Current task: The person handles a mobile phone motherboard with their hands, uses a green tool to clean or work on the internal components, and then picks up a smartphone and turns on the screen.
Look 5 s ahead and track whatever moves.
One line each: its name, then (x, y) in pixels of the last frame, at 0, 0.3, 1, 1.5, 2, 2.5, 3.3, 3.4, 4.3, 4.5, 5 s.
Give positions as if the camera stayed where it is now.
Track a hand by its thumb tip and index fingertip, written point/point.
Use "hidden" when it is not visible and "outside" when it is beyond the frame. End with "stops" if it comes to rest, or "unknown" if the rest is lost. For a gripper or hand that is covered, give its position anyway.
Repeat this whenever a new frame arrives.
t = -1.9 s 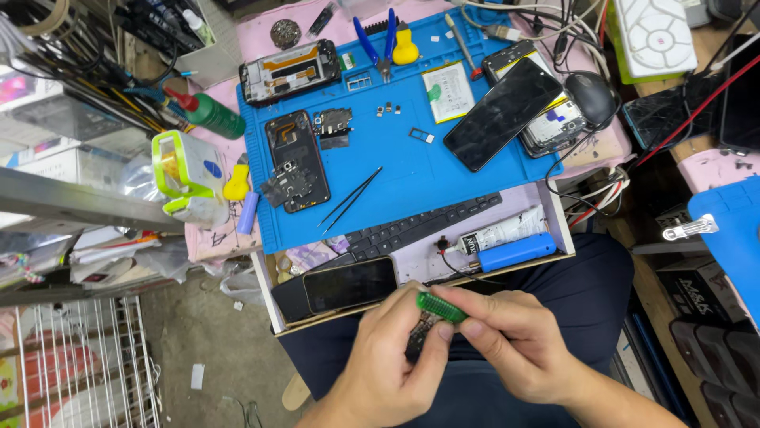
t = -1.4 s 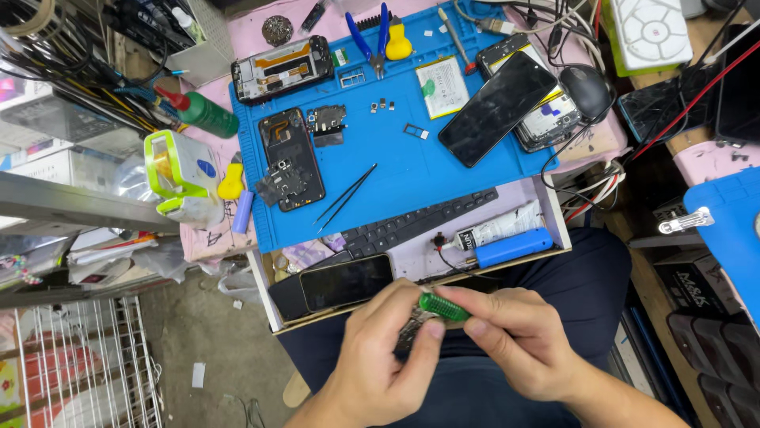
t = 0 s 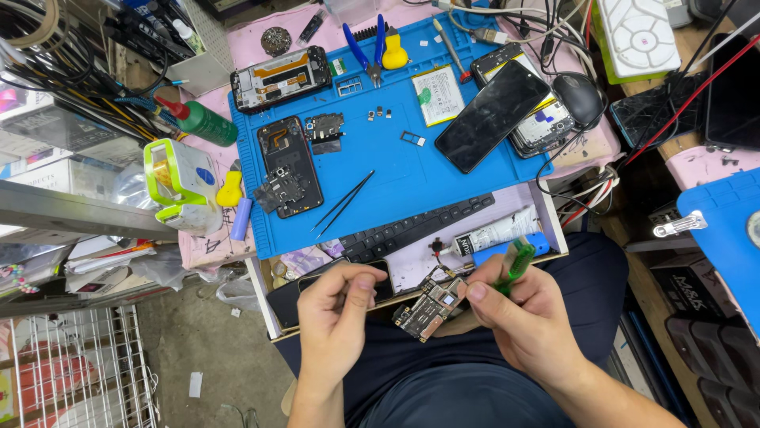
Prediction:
phone motherboard: (430, 304) (432, 296) (423, 289) (386, 296) (417, 308) (416, 317) (416, 319) (420, 318) (413, 313) (411, 312) (394, 287)
green toothbrush: (511, 272) (517, 269) (505, 274) (467, 306) (441, 304) (443, 324) (469, 285) (443, 324) (441, 318) (451, 292) (417, 318)
left hand: (370, 275)/(378, 275) (408, 305)/(404, 276) (419, 328)/(399, 266) (345, 298)/(401, 261) (379, 293)/(426, 276) (383, 293)/(432, 284) (392, 296)/(439, 282) (394, 296)/(440, 282) (379, 280)/(442, 283) (367, 271)/(436, 279) (334, 263)/(406, 253)
right hand: (479, 288)/(471, 290) (483, 284)/(476, 287) (472, 290)/(466, 295) (475, 318)/(465, 308) (477, 287)/(459, 285) (480, 295)/(478, 292) (490, 292)/(478, 291) (487, 294)/(475, 293) (474, 298)/(471, 292) (468, 291)/(470, 280) (433, 310)/(442, 301)

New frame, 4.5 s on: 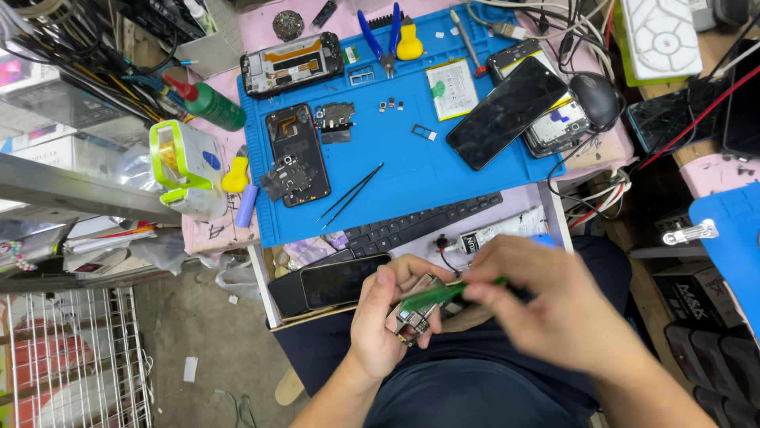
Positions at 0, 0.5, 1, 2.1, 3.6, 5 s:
phone motherboard: (417, 308) (400, 283) (403, 286) (397, 297) (384, 291) (376, 282)
green toothbrush: (458, 290) (422, 315) (419, 317) (436, 287) (462, 286) (467, 312)
left hand: (374, 266)/(443, 276) (341, 256)/(413, 249) (346, 257)/(420, 258) (341, 264)/(410, 261) (327, 255)/(397, 254) (324, 248)/(389, 249)
right hand: (475, 289)/(478, 278) (438, 307)/(448, 298) (436, 309)/(447, 308) (444, 293)/(457, 288) (473, 299)/(475, 283) (482, 331)/(484, 322)

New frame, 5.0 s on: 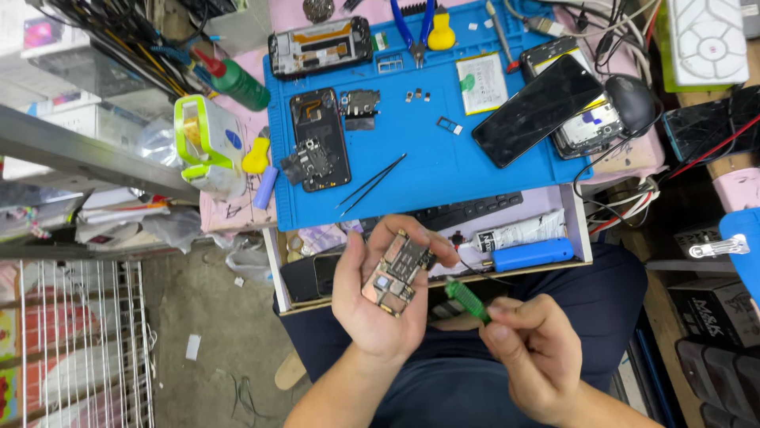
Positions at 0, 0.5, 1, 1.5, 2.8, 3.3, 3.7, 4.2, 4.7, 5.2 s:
phone motherboard: (398, 273) (406, 288) (424, 290) (425, 286) (423, 288) (427, 287) (417, 278) (430, 289) (428, 286) (441, 299)
green toothbrush: (481, 314) (471, 327) (430, 338) (439, 317) (466, 277) (472, 274) (442, 316) (469, 270) (527, 261) (508, 303)
left hand: (349, 235)/(413, 241) (352, 252)/(426, 255) (371, 251)/(445, 259) (374, 258)/(440, 258) (371, 255)/(448, 262) (382, 255)/(447, 261) (373, 244)/(436, 249) (381, 253)/(443, 250) (379, 242)/(454, 254) (399, 229)/(454, 255)
right hand: (495, 334)/(498, 325) (491, 342)/(492, 332) (443, 345)/(449, 337) (448, 335)/(455, 333) (467, 303)/(472, 296) (466, 305)/(474, 304) (457, 311)/(464, 311) (475, 283)/(483, 282) (544, 276)/(545, 269) (485, 331)/(497, 242)

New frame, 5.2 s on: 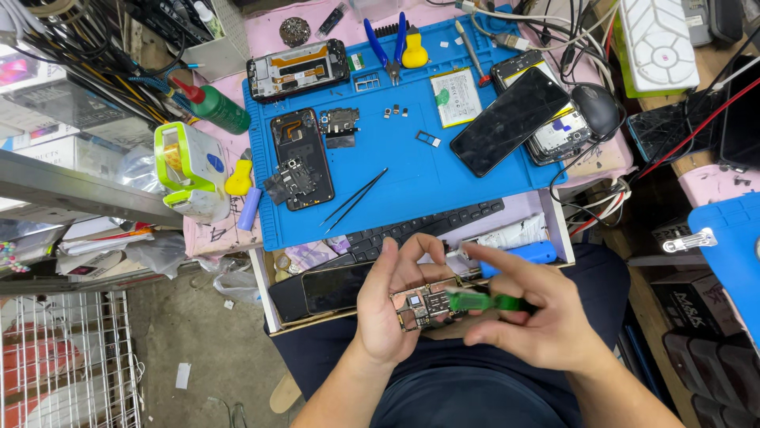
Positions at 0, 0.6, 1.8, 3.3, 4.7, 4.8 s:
phone motherboard: (427, 304) (448, 264) (451, 272) (426, 272) (435, 294) (440, 296)
green toothbrush: (493, 303) (502, 275) (516, 270) (447, 309) (490, 270) (492, 271)
left hand: (382, 237)/(438, 259) (432, 284)/(451, 255) (380, 270)/(394, 244) (419, 283)/(429, 289) (424, 303)/(439, 309) (413, 298)/(439, 310)
right hand: (472, 332)/(479, 244) (467, 290)/(482, 259) (493, 275)/(489, 277) (465, 312)/(445, 311) (487, 288)/(475, 278) (479, 290)/(474, 283)

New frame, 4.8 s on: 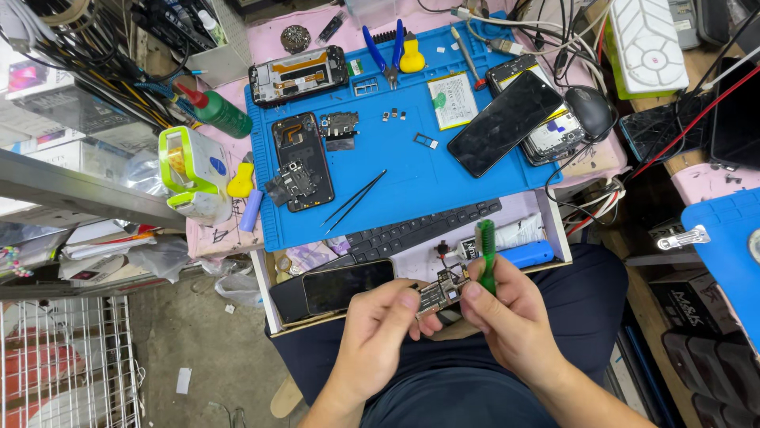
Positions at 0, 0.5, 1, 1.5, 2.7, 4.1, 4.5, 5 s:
phone motherboard: (438, 292) (444, 295) (449, 305) (451, 314) (453, 301) (418, 285) (395, 261) (416, 274)
green toothbrush: (488, 267) (505, 264) (510, 272) (511, 279) (518, 274) (453, 292) (469, 297) (462, 280)
left hand: (411, 293)/(437, 306) (376, 282)/(403, 279) (380, 289)/(390, 317) (424, 302)/(416, 311) (447, 324)/(443, 298) (420, 287)/(424, 281) (384, 273)/(386, 258) (410, 284)/(417, 277)
right hand: (475, 286)/(470, 280) (486, 281)/(488, 286) (490, 293)/(494, 295) (487, 300)/(491, 301) (494, 296)/(498, 296) (461, 299)/(453, 254) (477, 304)/(466, 255) (474, 293)/(456, 253)

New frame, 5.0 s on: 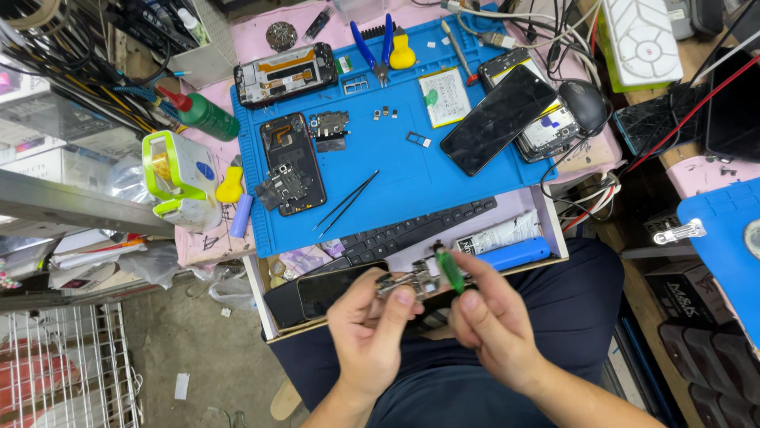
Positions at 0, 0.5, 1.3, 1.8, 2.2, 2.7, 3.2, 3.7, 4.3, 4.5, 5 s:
phone motherboard: (411, 281) (420, 278) (408, 260) (419, 262) (427, 281) (398, 291) (392, 299) (395, 294) (352, 196) (388, 155) (398, 143)
green toothbrush: (457, 284) (460, 281) (441, 286) (491, 275) (490, 317) (496, 344) (471, 307) (437, 309) (458, 258) (448, 254) (445, 257)
left hand: (405, 292)/(411, 284) (411, 287)/(419, 283) (399, 273)/(417, 266) (401, 271)/(419, 262) (416, 287)/(402, 244) (374, 325)/(408, 244) (357, 329)/(409, 256) (380, 335)/(409, 255) (381, 220)/(339, 165) (411, 173)/(377, 126) (493, 122)/(481, 92)
right hand: (470, 297)/(451, 257) (468, 302)/(452, 259) (452, 294)/(443, 304) (490, 286)/(474, 283) (450, 313)/(459, 300) (470, 360)/(458, 327) (486, 312)/(467, 309) (452, 313)/(436, 322) (463, 275)/(455, 260) (460, 266)/(450, 249) (463, 270)/(447, 251)

